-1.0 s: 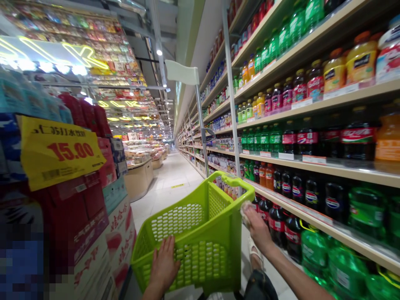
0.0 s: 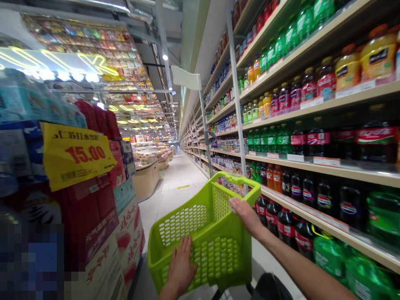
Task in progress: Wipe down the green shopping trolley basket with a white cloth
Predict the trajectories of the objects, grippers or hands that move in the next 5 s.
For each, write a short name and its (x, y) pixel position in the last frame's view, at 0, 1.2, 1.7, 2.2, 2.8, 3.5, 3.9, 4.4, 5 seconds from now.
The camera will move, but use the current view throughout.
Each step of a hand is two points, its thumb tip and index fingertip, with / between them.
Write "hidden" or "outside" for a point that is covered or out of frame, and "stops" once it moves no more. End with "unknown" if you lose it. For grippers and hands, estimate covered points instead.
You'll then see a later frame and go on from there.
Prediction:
green shopping trolley: (206, 233) (209, 226) (211, 221) (215, 218) (219, 219) (219, 217) (219, 216) (222, 217) (217, 216)
white cloth: (233, 204) (209, 227) (207, 233) (223, 235) (218, 238) (213, 244) (225, 240) (239, 266) (246, 236)
left hand: (189, 268)/(188, 238) (187, 281)/(183, 247) (201, 280)/(198, 247) (205, 268)/(205, 240) (200, 273)/(206, 241) (198, 267)/(205, 238) (198, 265)/(207, 240) (202, 270)/(211, 242) (197, 270)/(205, 241)
right hand: (242, 212)/(229, 203) (217, 227)/(208, 220) (214, 237)/(205, 229) (226, 237)/(218, 231) (226, 245)/(215, 234) (224, 258)/(214, 245) (236, 261)/(225, 248) (246, 267)/(232, 253) (255, 256)/(244, 240)

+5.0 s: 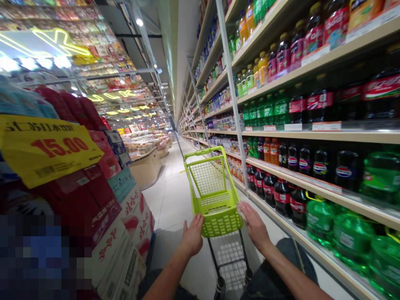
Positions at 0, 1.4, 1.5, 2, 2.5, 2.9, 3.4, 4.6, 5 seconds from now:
white cloth: (241, 209) (208, 244) (210, 238) (221, 216) (236, 219) (235, 217) (213, 235) (223, 209) (214, 211)
left hand: (195, 243)/(203, 218) (189, 241)/(196, 218) (189, 242)/(196, 218) (198, 246)/(206, 222) (201, 248)/(207, 221) (206, 248)/(208, 219) (195, 247)/(195, 219) (195, 241)/(198, 218) (211, 233)/(212, 210)
right hand: (250, 225)/(239, 213) (213, 244)/(202, 239) (216, 243)/(205, 237) (233, 234)/(222, 224) (245, 230)/(233, 219) (244, 230)/(231, 219) (219, 237)/(207, 230) (226, 216)/(217, 208) (218, 225)/(211, 206)

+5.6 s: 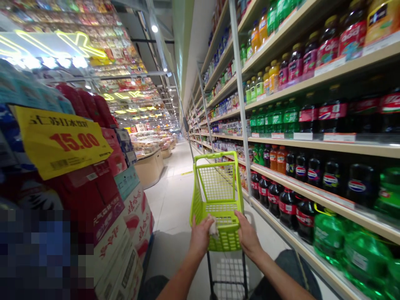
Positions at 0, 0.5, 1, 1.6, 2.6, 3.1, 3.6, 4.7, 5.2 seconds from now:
green shopping trolley: (217, 205) (216, 206) (216, 206) (216, 208) (208, 205) (208, 208) (209, 206) (201, 208) (198, 208)
white cloth: (213, 227) (212, 230) (210, 231) (204, 232) (210, 228) (219, 232) (212, 231) (200, 216) (190, 207)
left hand: (209, 228)/(217, 221) (209, 228)/(216, 224) (206, 231)/(214, 224) (202, 231)/(211, 224) (210, 231)/(216, 223) (214, 234)/(220, 226) (205, 234)/(214, 226) (197, 222)/(202, 214) (192, 216)/(197, 209)
right hand: (242, 229)/(234, 211) (237, 220)/(235, 211) stops

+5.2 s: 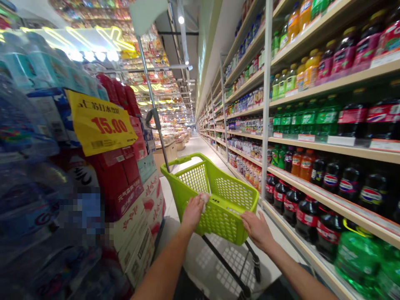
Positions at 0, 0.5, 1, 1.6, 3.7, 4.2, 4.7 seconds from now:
green shopping trolley: (211, 201) (215, 204) (220, 208) (226, 211) (225, 216) (231, 213) (235, 216)
white cloth: (204, 199) (199, 196) (192, 187) (198, 192) (174, 152) (191, 219) (206, 213)
left hand: (205, 208)/(210, 202) (199, 202)/(205, 195) (193, 191)/(198, 188) (199, 196)/(205, 191) (172, 201)/(176, 183) (171, 199)/(177, 183) (206, 214)/(205, 208)
right hand: (243, 221)/(237, 217) (257, 221)/(252, 217) (255, 215)/(251, 206) (250, 217)/(244, 204) (180, 162)/(172, 155) (196, 229)/(187, 221) (209, 218)/(210, 204)

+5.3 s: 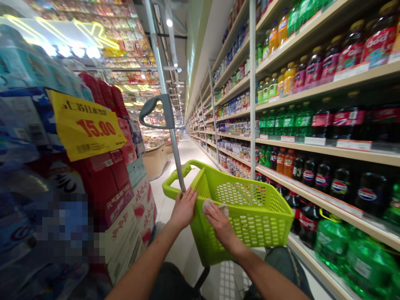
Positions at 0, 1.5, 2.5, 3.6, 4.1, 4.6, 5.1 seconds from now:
green shopping trolley: (226, 212) (217, 209) (215, 209) (212, 206) (215, 207) (217, 211) (218, 212)
white cloth: (214, 208) (227, 208) (244, 217) (268, 201) (242, 204) (229, 227) (214, 229)
left hand: (190, 204)/(198, 190) (208, 211)/(212, 197) (205, 213)/(209, 195) (207, 212)/(210, 194) (208, 215)/(212, 197) (198, 228)/(206, 209) (187, 230)/(193, 211)
right hand: (212, 218)/(203, 213) (234, 220)/(225, 212) (249, 224)/(240, 218) (278, 220)/(266, 207) (255, 224)/(242, 213) (238, 230)/(225, 222) (219, 228)/(207, 223)

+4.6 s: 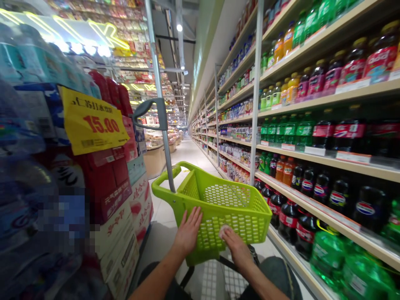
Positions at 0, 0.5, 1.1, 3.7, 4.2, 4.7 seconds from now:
white cloth: (224, 232) (208, 233) (179, 202) (248, 203) (252, 202) hidden
left hand: (192, 231)/(202, 213) (181, 232)/(188, 213) (164, 236)/(170, 213) (206, 225)/(207, 202) (212, 227)/(211, 203) (195, 215)/(198, 195)
right hand: (232, 236)/(220, 226) (213, 232)/(202, 227) (187, 216)/(177, 210) (249, 216)/(238, 202) (252, 216)/(241, 202) unknown

